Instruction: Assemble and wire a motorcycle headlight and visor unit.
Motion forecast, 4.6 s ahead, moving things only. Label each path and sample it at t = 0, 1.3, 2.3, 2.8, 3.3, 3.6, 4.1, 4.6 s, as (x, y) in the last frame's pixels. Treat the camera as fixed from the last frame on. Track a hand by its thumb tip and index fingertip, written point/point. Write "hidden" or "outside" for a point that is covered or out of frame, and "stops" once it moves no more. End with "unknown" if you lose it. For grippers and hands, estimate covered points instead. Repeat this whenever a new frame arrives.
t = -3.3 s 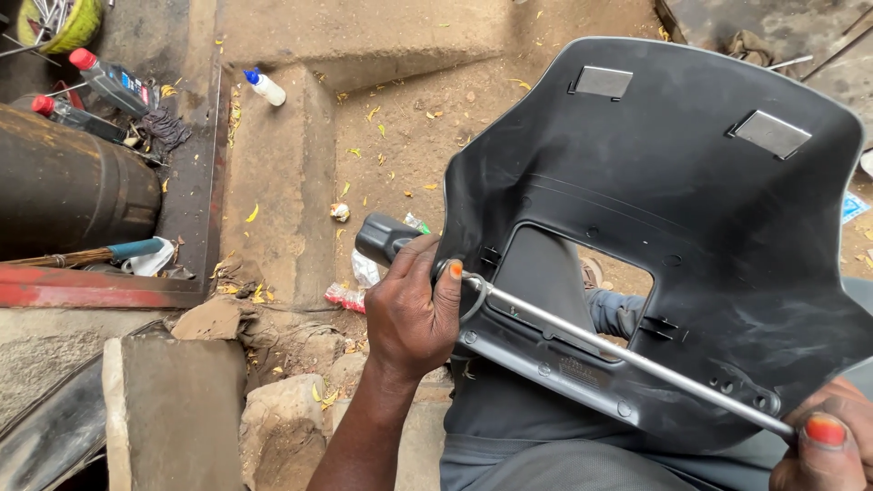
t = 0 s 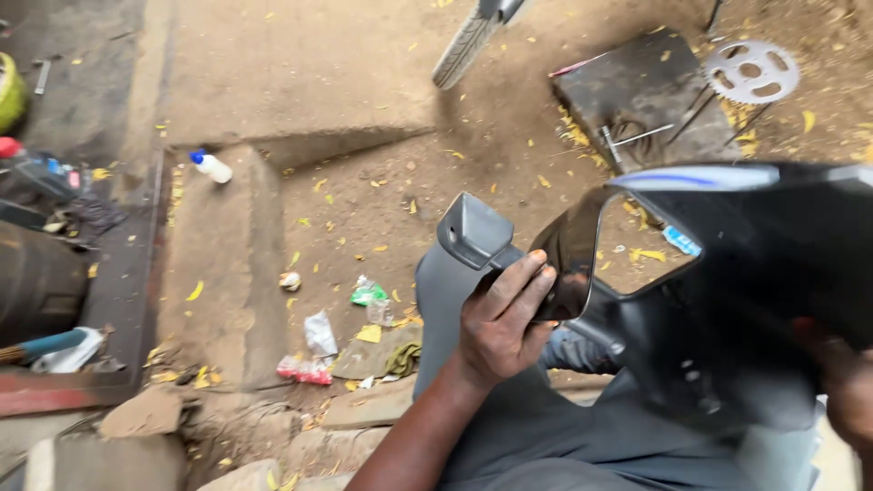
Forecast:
black headlight visor with blue and silver stripe: (709, 280) (679, 276) (619, 272) (552, 311) (572, 329) (554, 320) (536, 282) (536, 282)
plastic-wrapped turn indicator with wires: hidden hidden (823, 459) (823, 459) (838, 452) (799, 404) (622, 332) (646, 318)
left hand: (555, 316)/(550, 274) (465, 209)/(490, 195) (500, 272)/(525, 260) (520, 310)/(528, 286) (531, 325)/(533, 330) (498, 320)/(501, 319) (580, 309)/(574, 277) (621, 335)/(612, 273)

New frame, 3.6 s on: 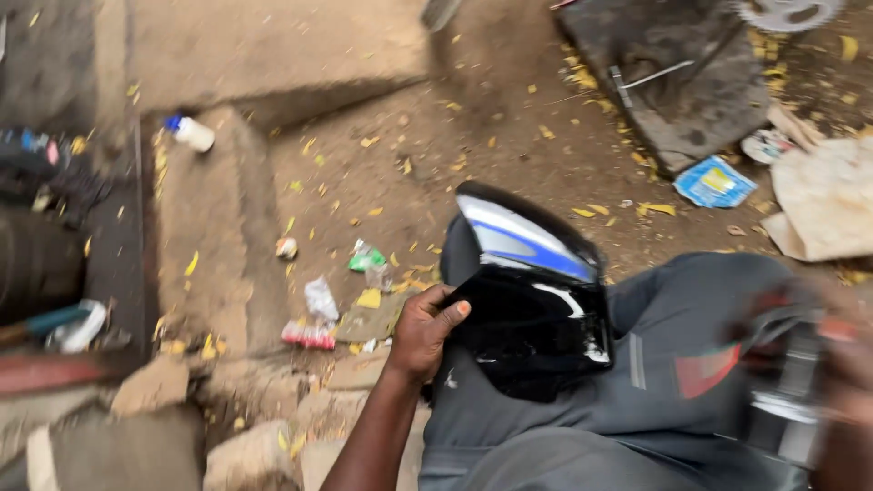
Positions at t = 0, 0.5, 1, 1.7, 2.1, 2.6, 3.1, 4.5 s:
black headlight visor with blue and silver stripe: (529, 300) (498, 272) stops
plastic-wrapped turn indicator with wires: (784, 396) (565, 348) (596, 329) (587, 360) (582, 359) (565, 366) hidden (598, 362)
left hand: (466, 304)/(471, 302) (536, 307)/(532, 269) (585, 331)/(582, 256) (582, 339)/(574, 342) (574, 324)/(583, 325) (579, 318)/(579, 326) (579, 335)/(581, 323) (572, 306)/(566, 319)
right hand: (830, 320)/(784, 319) (617, 256)/(595, 258) (638, 279)/(620, 277) (592, 336)/(586, 311) (617, 318)/(620, 311) (621, 317)/(620, 311) (606, 334)/(597, 331) (598, 314)/(598, 298)

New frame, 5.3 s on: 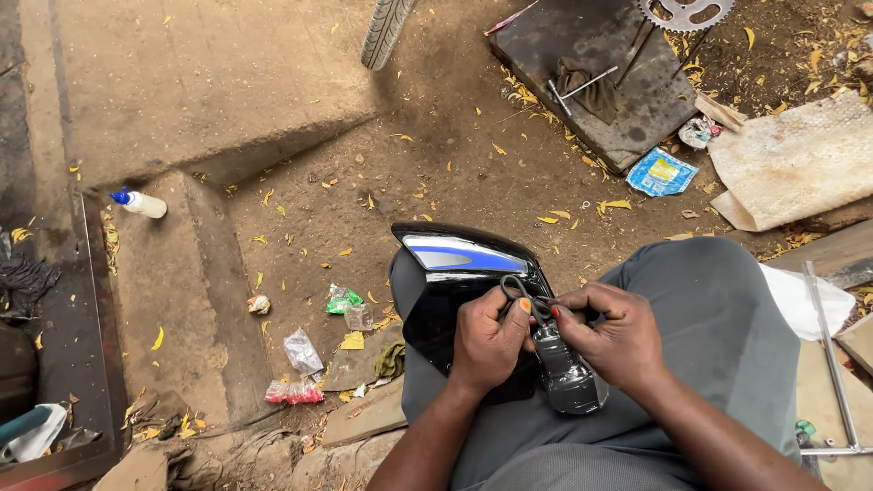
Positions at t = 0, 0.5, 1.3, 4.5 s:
left hand: (531, 303)/(533, 315) (545, 326)/(534, 329) (505, 315)/(518, 319) (544, 431)/(562, 331)
right hand: (557, 317)/(556, 310) (558, 304)/(562, 293) (815, 357)/(820, 351) (612, 315)/(603, 311)

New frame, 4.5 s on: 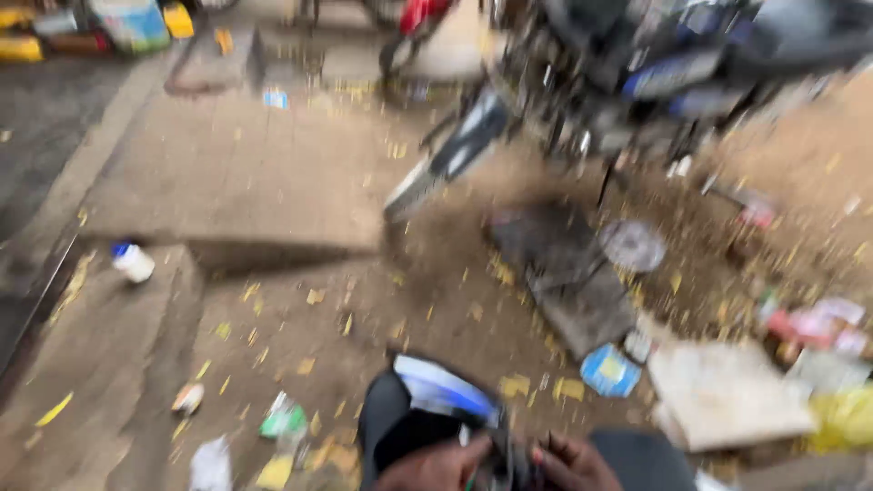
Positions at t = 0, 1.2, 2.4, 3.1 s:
plastic-wrapped turn indicator with wires: hidden hidden (471, 476) outside
left hand: outside/(506, 446) (426, 469)/(451, 400) (485, 450)/(490, 384) (481, 460)/(492, 390)
right hand: (535, 454)/(527, 449) (513, 421)/(506, 420) (509, 460)/(520, 441) (501, 459)/(512, 452)

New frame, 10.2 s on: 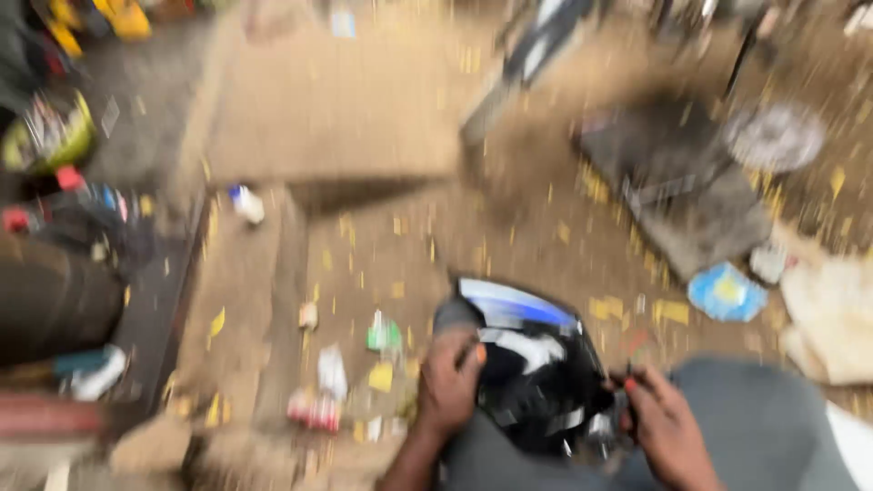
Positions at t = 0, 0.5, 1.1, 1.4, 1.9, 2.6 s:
black headlight visor with blue and silver stripe: (525, 366) (530, 341) (545, 361) (553, 360) (562, 351) (572, 356)
plastic-wrapped turn indicator with wires: (603, 430) (611, 409) (624, 378) hidden hidden hidden
left hand: (478, 349)/(472, 335) (477, 344)/(488, 330) (499, 370)/(513, 349) (511, 370)/(526, 353) (516, 365)/(532, 349) (540, 386)/(539, 418)
right hand: (630, 381)/(615, 379) (615, 385)/(606, 370) (629, 407)/(611, 387) (600, 413)/(588, 397) (574, 424)/(580, 418) (577, 431)/(612, 439)

